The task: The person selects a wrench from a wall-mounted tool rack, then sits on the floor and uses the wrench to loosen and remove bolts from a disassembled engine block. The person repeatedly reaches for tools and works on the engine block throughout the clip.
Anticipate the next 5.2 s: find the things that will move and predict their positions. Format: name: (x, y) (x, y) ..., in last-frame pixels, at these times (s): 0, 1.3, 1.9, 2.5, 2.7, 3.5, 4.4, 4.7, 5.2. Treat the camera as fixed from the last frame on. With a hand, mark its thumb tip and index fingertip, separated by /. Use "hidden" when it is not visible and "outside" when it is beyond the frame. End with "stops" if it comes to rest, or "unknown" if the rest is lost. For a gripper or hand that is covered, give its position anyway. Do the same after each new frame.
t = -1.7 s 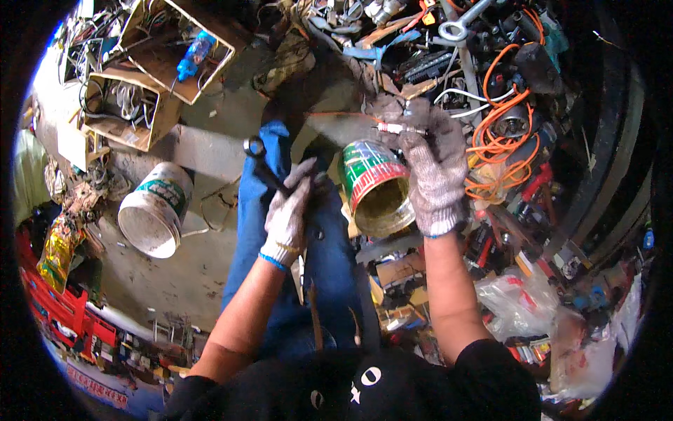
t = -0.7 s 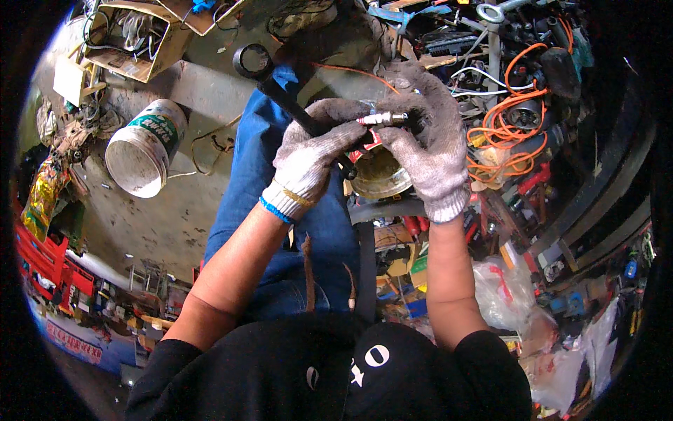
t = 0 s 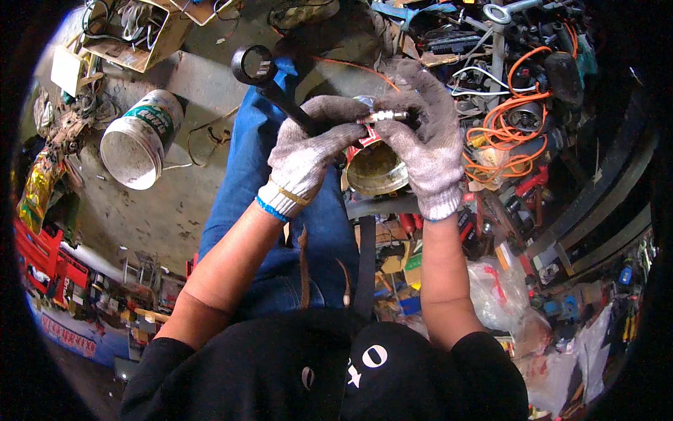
spark plug: (384, 116) (368, 125) (636, 164) (605, 292) (605, 292) hidden hidden hidden hidden
dark ring wrench: (292, 109) (261, 107) (206, 21) outside (602, 45) hidden hidden hidden hidden
left hand: (358, 131)/(355, 109) (344, 128)/(342, 101) (314, 64)/(316, 20) (603, 90)/(592, 35) (637, 174)/(632, 113) unknown
right hand: (380, 129)/(409, 70) (394, 134)/(406, 97) (623, 185)/(625, 175) (519, 191)/(538, 144) (528, 254)/(554, 176) unknown

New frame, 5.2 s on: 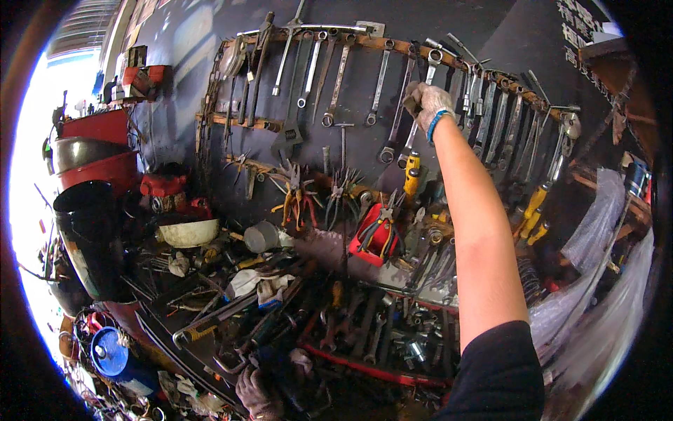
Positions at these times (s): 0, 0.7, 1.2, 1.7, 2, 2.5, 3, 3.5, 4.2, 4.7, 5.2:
dark ring wrench: (419, 76) (402, 117) (402, 117) (402, 117) (402, 117) (402, 117) (402, 117) (402, 117) (402, 117) (402, 117) hidden
shiny silver ring wrench: (380, 82) (380, 82) (380, 82) (382, 80) (388, 71) (416, 125) (496, 235) (522, 273) (538, 289) (538, 291) (547, 295)
right hand: (417, 83)/(412, 84) (388, 118)/(385, 124) (372, 116)/(366, 118) (377, 102)/(371, 107) (379, 79)/(372, 83) (422, 178)/(405, 179) (489, 295)/(474, 289) (506, 326)/(497, 322) (519, 342)/(507, 337) (524, 343)/(513, 331) (552, 347)/(530, 327)

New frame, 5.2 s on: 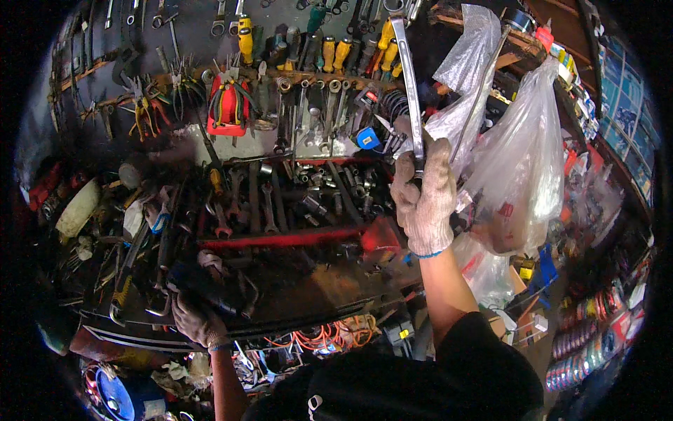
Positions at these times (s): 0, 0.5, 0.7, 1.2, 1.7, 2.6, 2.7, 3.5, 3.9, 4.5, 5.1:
shiny silver ring wrench: (411, 86) (405, 90) (404, 87) (409, 86) (417, 86) (410, 88) (410, 88) (298, 195) (305, 250) (321, 257) (329, 259)
left hand: (193, 299)/(179, 293) (193, 299)/(178, 293) (194, 299)/(178, 293) (193, 299)/(178, 292) (193, 299)/(178, 292) (192, 300)/(178, 292) (191, 300)/(177, 292) (184, 294)/(158, 286) (274, 293)/(259, 261) (315, 302)/(309, 283) (327, 308)/(322, 292)
right hand: (447, 146)/(411, 134) (445, 146)/(412, 137) (441, 144)/(411, 143) (441, 144)/(412, 143) (444, 143)/(407, 138) (442, 146)/(410, 147) (440, 147)/(411, 148) (368, 182)/(366, 202) (342, 208)/(366, 217) (291, 174)/(337, 204) (307, 172)/(340, 195)

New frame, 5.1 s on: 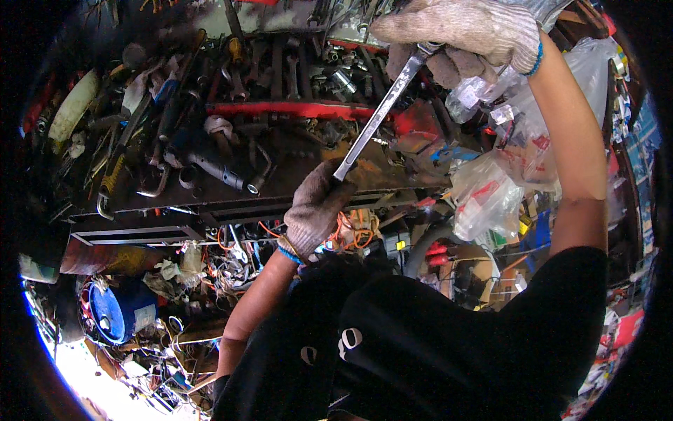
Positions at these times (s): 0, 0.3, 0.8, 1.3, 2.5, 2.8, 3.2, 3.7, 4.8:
shiny silver ring wrench: (379, 116) (381, 119) (389, 123) (389, 127) (379, 124) (377, 122) (302, 121) hidden hidden
left hand: (351, 187)/(347, 168) (355, 190)/(350, 174) (363, 193)/(356, 176) (360, 200)/(356, 172) (349, 189)/(348, 167) (342, 191)/(337, 167) (249, 139)/(224, 99) (158, 169)/(134, 162) (168, 177)/(152, 175)
right hand: (380, 7)/(405, 49) (379, 10)/(404, 51) (386, 12)/(409, 58) (381, 15)/(407, 59) (398, 15)/(419, 51) (414, 54)/(419, 65) (374, 122)/(377, 135) unknown

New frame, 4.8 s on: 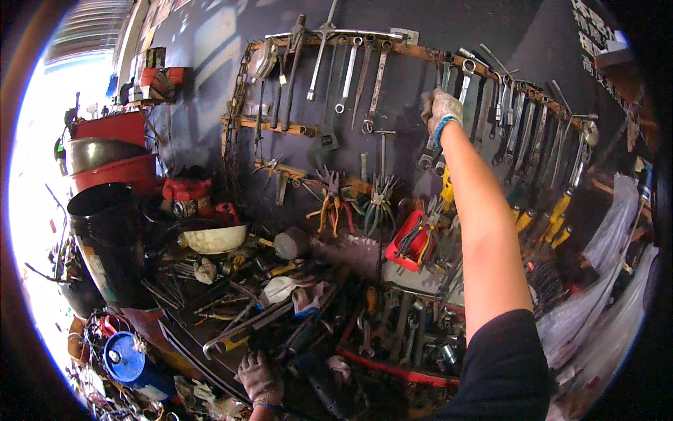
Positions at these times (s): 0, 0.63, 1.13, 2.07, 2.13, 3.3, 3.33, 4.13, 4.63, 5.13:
shiny silver ring wrench: (439, 82) (431, 72) (428, 83) (421, 92) stops
left hand: (274, 365)/(261, 353) (271, 367)/(258, 354) (272, 368)/(259, 355) (268, 366)/(255, 352) (267, 366)/(255, 354) (267, 362)/(256, 348) (267, 362)/(256, 348) (253, 361)/(243, 349) (251, 358)/(243, 348) (247, 356)/(243, 352)
right hand: (436, 87)/(428, 91) (431, 82)/(422, 88) (424, 95)/(415, 102) (473, 165)/(468, 166) (468, 164)/(464, 165) (488, 157)/(484, 154) (499, 154)/(494, 150) (499, 176)/(500, 176) stops

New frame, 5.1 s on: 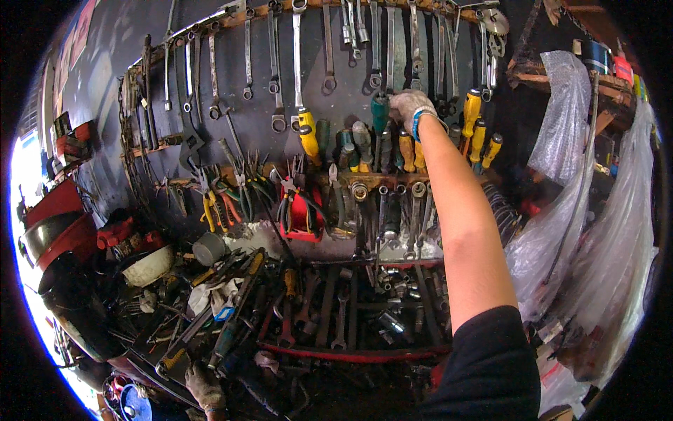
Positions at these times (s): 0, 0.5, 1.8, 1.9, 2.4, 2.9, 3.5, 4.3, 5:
left hand: (203, 370)/(199, 367) (205, 371)/(197, 364) (206, 372)/(197, 362) (207, 371)/(198, 363) (216, 372)/(200, 360) (219, 366)/(209, 357) outside outside outside
right hand: (387, 108)/(390, 109) (409, 114)/(391, 105) (399, 88)/(394, 84) (399, 89)/(396, 82) (418, 100)/(412, 103) (366, 178)/(349, 150) outside outside outside

